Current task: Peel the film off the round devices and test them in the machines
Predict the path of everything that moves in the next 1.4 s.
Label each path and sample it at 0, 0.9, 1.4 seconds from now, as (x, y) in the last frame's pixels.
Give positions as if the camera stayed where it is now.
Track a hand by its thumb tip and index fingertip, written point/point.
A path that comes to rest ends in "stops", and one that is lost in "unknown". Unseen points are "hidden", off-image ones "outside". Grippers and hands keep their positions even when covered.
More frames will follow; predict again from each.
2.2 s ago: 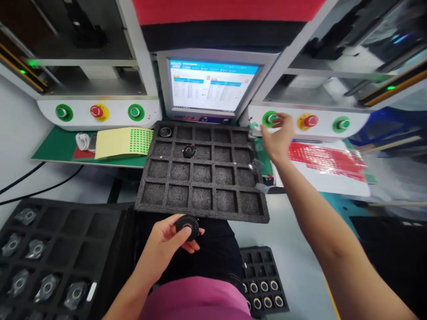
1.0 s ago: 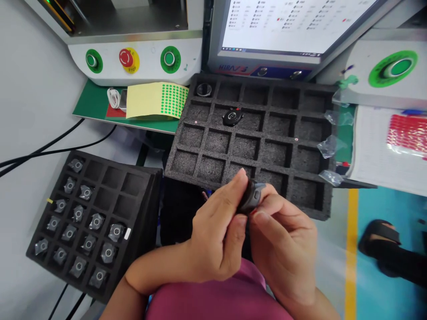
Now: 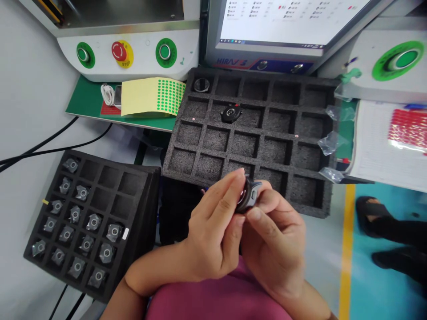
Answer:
round black smartwatch: (248, 195) (257, 217) (261, 217)
left hand: (240, 221)/(258, 177) (256, 230)/(270, 221) (256, 227)/(264, 216)
right hand: (248, 206)/(259, 217) (250, 218)/(247, 212) (256, 215)/(254, 215)

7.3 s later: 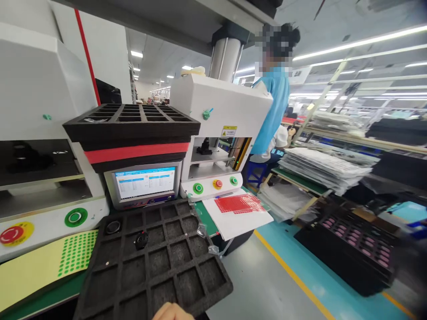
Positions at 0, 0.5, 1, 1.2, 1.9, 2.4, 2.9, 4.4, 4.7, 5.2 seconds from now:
round black smartwatch: hidden hidden outside outside outside outside (191, 271) (157, 210) (157, 210) (158, 213)
round black smartwatch: (141, 240) (141, 240) (141, 240) (141, 240) (141, 240) (141, 240) (141, 240) (141, 213) (140, 212) (142, 215)

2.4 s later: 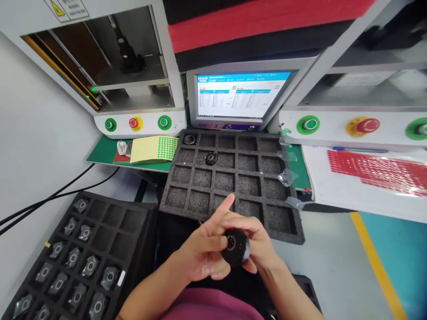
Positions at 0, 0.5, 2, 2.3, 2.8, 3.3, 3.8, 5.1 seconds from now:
round black smartwatch: (235, 246) (265, 203) (226, 131) (227, 131) (227, 135) (238, 127) (234, 132) (236, 133)
round black smartwatch: (211, 158) (211, 158) (210, 129) (209, 127) (211, 131) (209, 132) (215, 132) (215, 131)
left hand: (227, 237)/(232, 197) (208, 172)/(210, 164) (213, 122)/(212, 122) (213, 120)/(212, 120) (214, 130)/(216, 124) (213, 126)/(211, 127) (221, 125)/(217, 129) (217, 135)/(219, 126)
right hand: (230, 243)/(222, 228) (271, 205)/(267, 199) (228, 125)/(230, 124) (228, 124)/(231, 123) (229, 128)/(231, 129) (237, 121)/(238, 121) (231, 129)/(233, 125) (229, 131)/(235, 129)

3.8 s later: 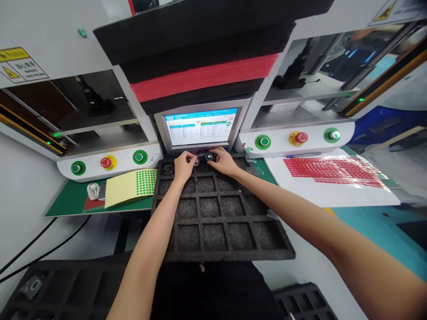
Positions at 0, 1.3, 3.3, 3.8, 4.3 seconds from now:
round black smartwatch: hidden hidden hidden (120, 140) (188, 188)
round black smartwatch: hidden hidden (286, 99) (270, 135) (248, 182)
left hand: (197, 155)/(194, 158) (195, 164)/(195, 155) unknown
right hand: (206, 156)/(207, 152) (205, 158)/(210, 155) (284, 78)/(279, 85) (284, 71)/(281, 80) (249, 172)/(242, 161)

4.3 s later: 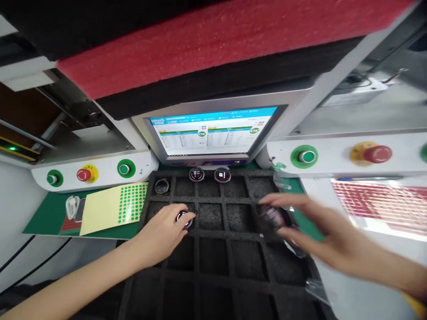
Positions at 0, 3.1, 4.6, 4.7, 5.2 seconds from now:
round black smartwatch: (223, 175) (344, 73) hidden hidden hidden
round black smartwatch: (196, 174) (72, 116) hidden hidden hidden
round black smartwatch: (272, 216) (241, 231) stops
left hand: (182, 227)/(196, 218) (71, 114)/(71, 113) unknown
right hand: (285, 223)/(273, 202) (327, 82)/(336, 74) unknown

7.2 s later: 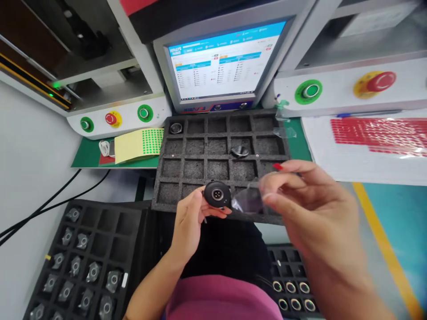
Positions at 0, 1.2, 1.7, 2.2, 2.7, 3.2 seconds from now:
round black smartwatch: (218, 195) (193, 119) (196, 125) stops
round black smartwatch: (240, 151) (240, 151) (241, 146) (253, 174) (230, 208) (216, 210)
clear plastic film: (248, 199) (294, 182) stops
small red sticker: (278, 166) (323, 170) (393, 177) (335, 170) (271, 192) hidden
left hand: (203, 186)/(223, 195) (195, 123)/(194, 126) (232, 144)/(230, 138) (253, 167)/(248, 170) (230, 212)/(229, 208) (216, 216)/(212, 211)
right hand: (261, 190)/(284, 171) (293, 190)/(324, 178) (360, 187)/(388, 181) (299, 194)/(340, 177) (246, 210)/(276, 195) (232, 214)/(253, 197)

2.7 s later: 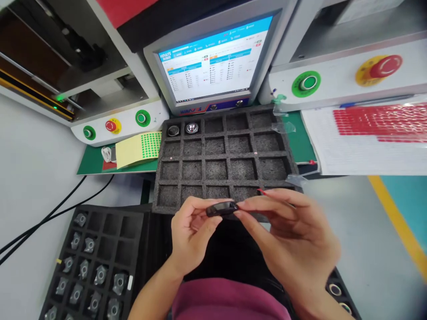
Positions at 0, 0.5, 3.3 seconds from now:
round black smartwatch: (222, 209) (202, 213) (233, 201)
left hand: (222, 214)/(220, 209) (208, 217)/(205, 213) (223, 204)/(248, 198)
right hand: (239, 210)/(264, 194) (225, 215)/(242, 198) unknown

